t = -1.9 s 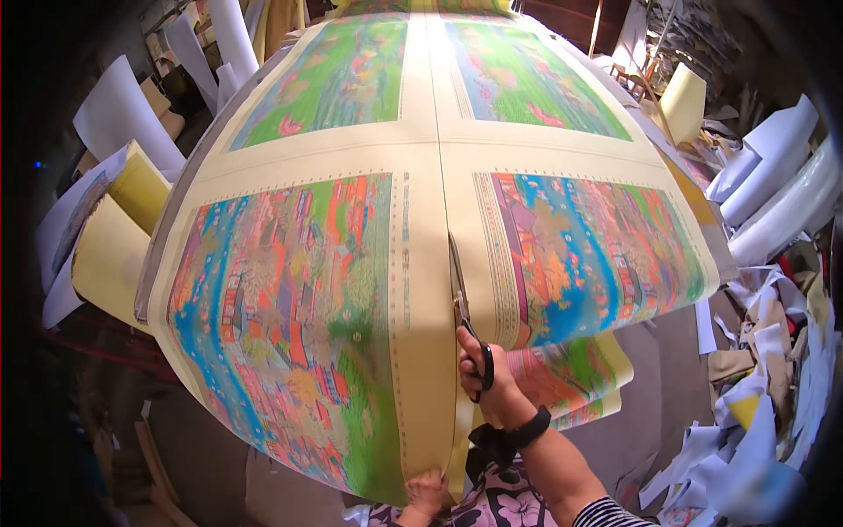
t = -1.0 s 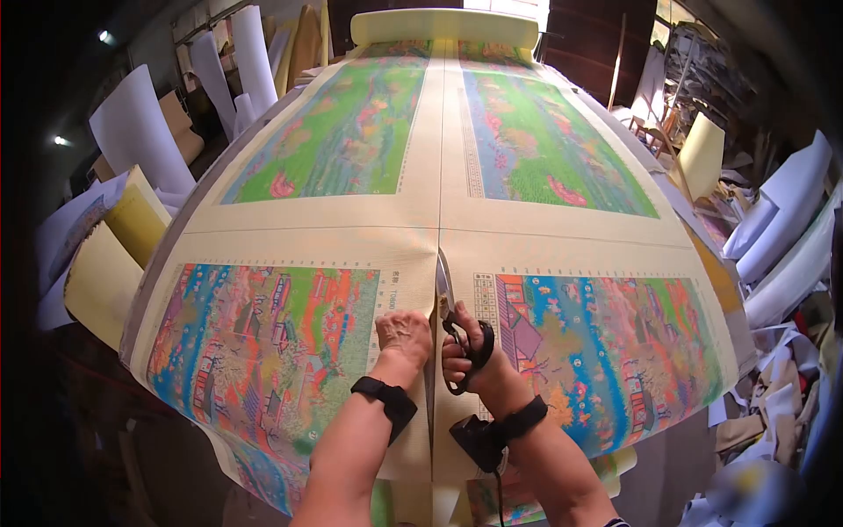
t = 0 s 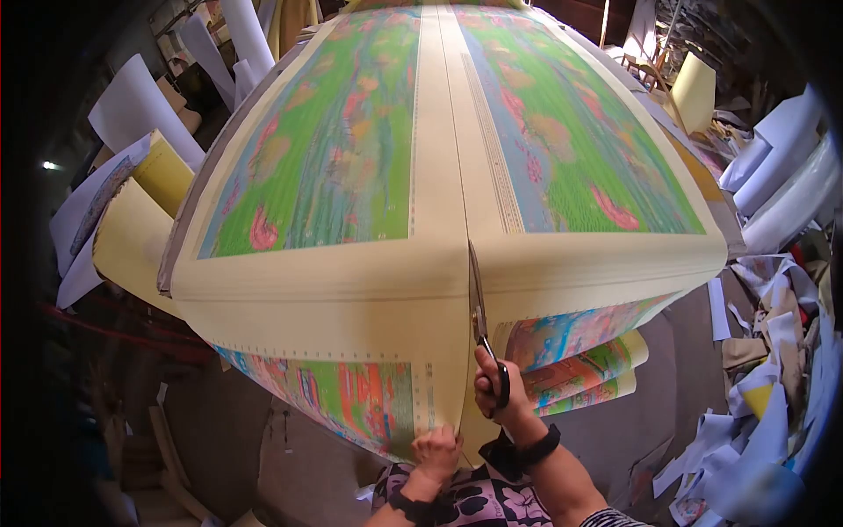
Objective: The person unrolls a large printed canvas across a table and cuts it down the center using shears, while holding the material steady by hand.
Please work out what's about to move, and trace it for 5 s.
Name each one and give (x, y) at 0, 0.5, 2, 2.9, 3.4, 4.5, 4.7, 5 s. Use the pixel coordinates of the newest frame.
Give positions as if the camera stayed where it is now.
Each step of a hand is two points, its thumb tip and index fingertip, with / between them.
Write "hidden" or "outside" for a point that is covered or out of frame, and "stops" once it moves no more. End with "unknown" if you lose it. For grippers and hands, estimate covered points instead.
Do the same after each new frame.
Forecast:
black-handled shears: (481, 329) (453, 167) (459, 145) (442, 50) (457, 59) (445, 29) (441, 24) (446, 20)
large printed canvas: (448, 231) (431, 164) (439, 90) (430, 35) (444, 60) (433, 14) (432, 21) (438, 15)
left hand: (456, 438)/(447, 441) (447, 408)/(437, 408) (447, 201)/(439, 201) (438, 106)/(426, 105) (437, 79)/(436, 80) (438, 93)/(432, 94) (437, 113)/(430, 113) (442, 80)/(435, 83)
right hand: (482, 354)/(484, 383) (452, 161)/(455, 188) (461, 152)/(462, 171) (448, 44)/(446, 58) (461, 52)/(458, 67) (446, 31)/(448, 37) (442, 24)/(445, 31) (448, 18)/(448, 26)

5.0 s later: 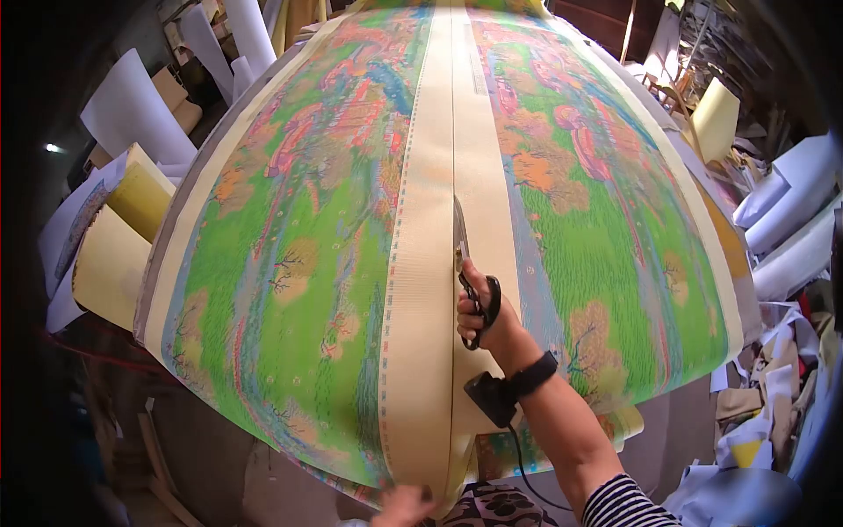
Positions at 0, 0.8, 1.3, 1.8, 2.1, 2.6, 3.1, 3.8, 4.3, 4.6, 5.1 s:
black-handled shears: (464, 267) (488, 279) (468, 233) (443, 113) (442, 78) (451, 72) (456, 77) (451, 73) (446, 38) (443, 32) (444, 28)
large printed canvas: (440, 237) (467, 246) (455, 126) (430, 106) (431, 104) (436, 55) (442, 73) (445, 40) (438, 47) (436, 44) (438, 27)
left hand: (437, 490)/(424, 486) (457, 281)/(448, 285) (444, 270)/(433, 274) (429, 288)/(418, 288) (427, 284)/(422, 286) (444, 103)/(433, 76) (441, 100)/(436, 100) (444, 96)/(439, 101) (438, 129)/(433, 130) (436, 121)/(432, 123) (436, 45)/(433, 42)
right hand: (472, 258)/(469, 294) (497, 277)/(491, 310) (466, 255)/(470, 282) (443, 118)/(445, 135) (441, 77)/(444, 93) (460, 66)/(457, 81) (462, 70)/(459, 86) (453, 74)/(451, 85) (447, 38)/(448, 47) (445, 29)/(445, 39) (450, 24)/(447, 32)

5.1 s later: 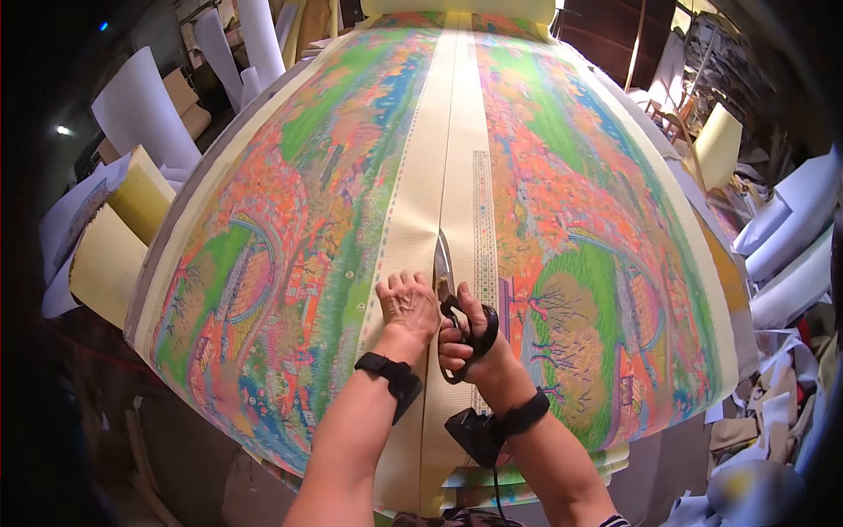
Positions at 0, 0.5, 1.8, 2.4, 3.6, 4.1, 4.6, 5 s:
black-handled shears: (448, 303) (450, 301) (461, 104) (466, 106) (461, 67) (463, 49) (466, 33) (467, 20)
large printed canvas: (432, 250) (440, 225) (448, 130) (455, 106) (453, 83) (374, 106) (362, 101) (448, 23)
left hand: (427, 306)/(418, 290) (431, 303)/(423, 312) (436, 292)/(431, 290) (451, 125)/(449, 128) (448, 157)/(444, 155) (494, 129)/(493, 129) (490, 66)/(489, 67) (464, 35)/(457, 28)
right hand: (469, 283)/(454, 323) (459, 306)/(448, 338) (461, 99)/(463, 116) (472, 102)/(468, 117) (460, 68)/(462, 75) (467, 57)/(461, 61) (465, 27)/(465, 33) (478, 18)/(473, 22)

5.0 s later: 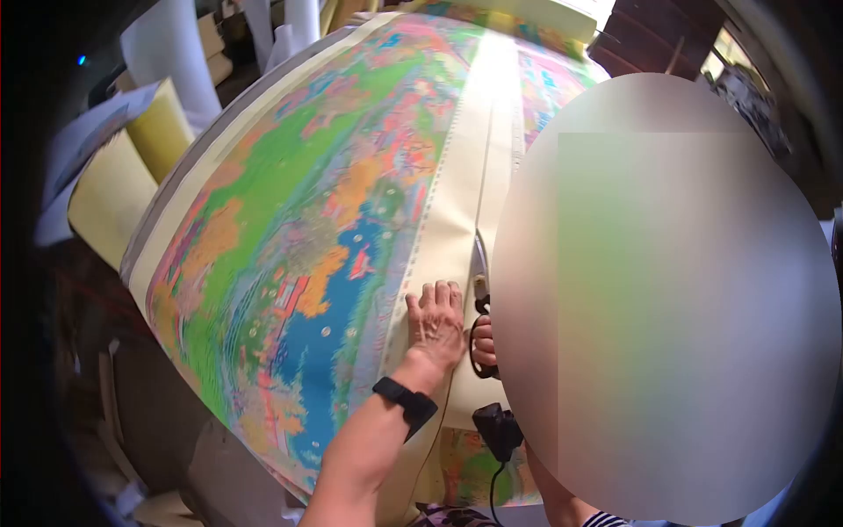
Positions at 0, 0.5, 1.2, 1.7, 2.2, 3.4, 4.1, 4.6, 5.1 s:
black-handled shears: (482, 298) (485, 303) (497, 213) (502, 117) (509, 111) (504, 72) (507, 56) (505, 63) (502, 66)
large printed canvas: (435, 250) (461, 233) (485, 141) (481, 125) (494, 98) (490, 71) (499, 49) (495, 62) (495, 50)
left hand: (462, 317)/(452, 285) (455, 294)/(451, 295) (461, 288)/(453, 295) (458, 299)/(453, 295) (493, 129)/(488, 119) (480, 150)/(474, 149) (498, 71)/(494, 59) (491, 75)/(490, 75) (491, 75)/(488, 75)
right hand: (515, 289)/(495, 322) (500, 308)/(483, 336) (495, 230)/(497, 254) (502, 116)/(501, 134) (518, 107)/(512, 120) (504, 74)/(506, 82) (513, 54)/(509, 61) (508, 62)/(505, 70) (502, 68)/(501, 73)

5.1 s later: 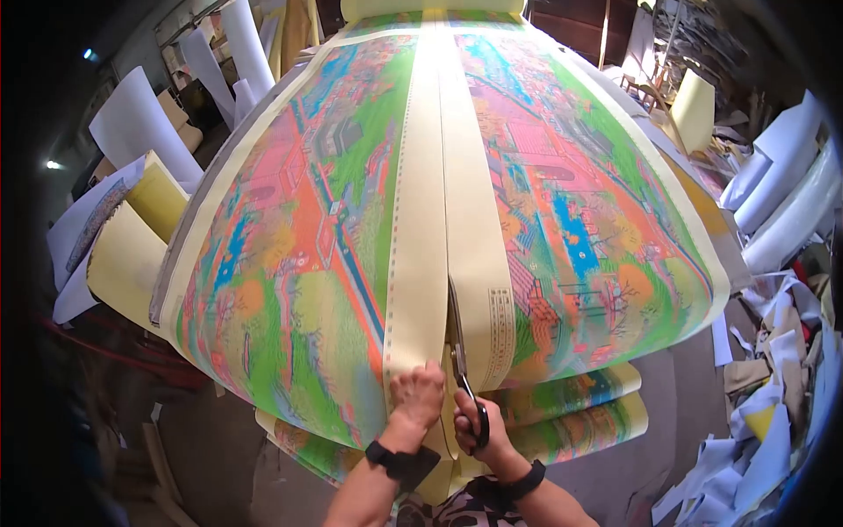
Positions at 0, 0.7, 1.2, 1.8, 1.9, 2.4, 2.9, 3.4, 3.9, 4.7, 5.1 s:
black-handled shears: (460, 365) (447, 140) (452, 127) (450, 137) (451, 136) (449, 93) (443, 58) (439, 53) (437, 56) (434, 38) (431, 28)
large printed canvas: (435, 237) (436, 149) (442, 113) (438, 106) (438, 102) (437, 81) (436, 88) (431, 55) (432, 55) (427, 44) (425, 55)
left hand: (440, 373)/(430, 379) (445, 376)/(439, 369) (443, 149)/(433, 132) (431, 153)/(430, 154) (434, 153)/(431, 153) (439, 169)/(433, 168) (441, 198)/(439, 199) (435, 74)/(427, 66) (429, 71)/(428, 72) (431, 85)/(427, 84) (434, 106)/(430, 108)
right hand: (461, 391)/(462, 413) (447, 138)/(448, 161) (462, 121)/(458, 138) (453, 143)/(452, 160) (453, 144)/(454, 159) (449, 98)/(452, 105) (444, 55)/(446, 67) (444, 48)/(442, 59) (441, 55)/(440, 64) (435, 38)/(436, 45) (431, 27)/(432, 35)

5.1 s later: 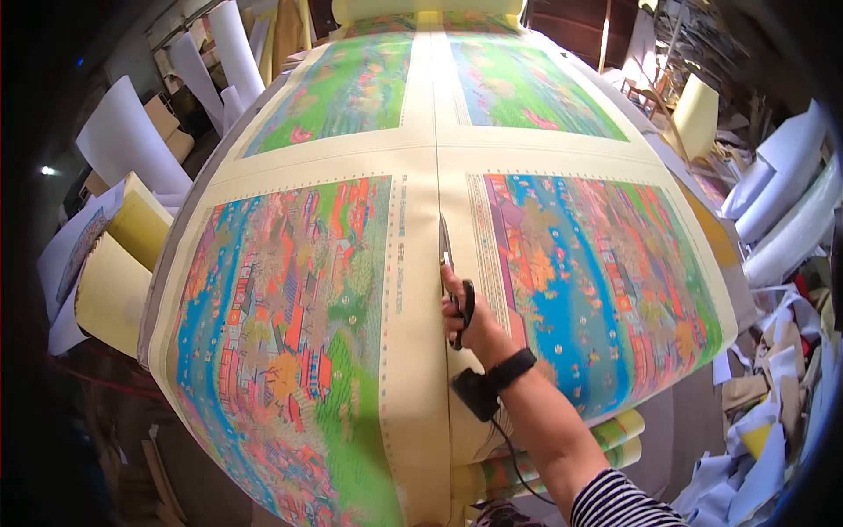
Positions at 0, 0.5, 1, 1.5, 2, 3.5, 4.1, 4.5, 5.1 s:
black-handled shears: (448, 271) (446, 269) (444, 273) (442, 212) (429, 110) (430, 108) (419, 56) (421, 60) (425, 62)
large printed canvas: (428, 244) (434, 211) (432, 215) (426, 134) (420, 115) (421, 70) (412, 63) (412, 45) (419, 53)
left hand: outside (436, 287)/(419, 257) (421, 291)/(420, 290) (431, 300)/(423, 304) (430, 323)/(425, 320) (422, 137)/(417, 139) (418, 209)/(415, 208) (409, 97)/(397, 98) (417, 80)/(416, 82)
right hand: (449, 270)/(450, 304) (459, 254)/(453, 289) (450, 279)/(448, 308) (442, 224)/(444, 247) (428, 109)/(432, 126) (429, 112)/(429, 122) (419, 55)/(421, 67) (424, 56)/(424, 70) (429, 59)/(428, 72)

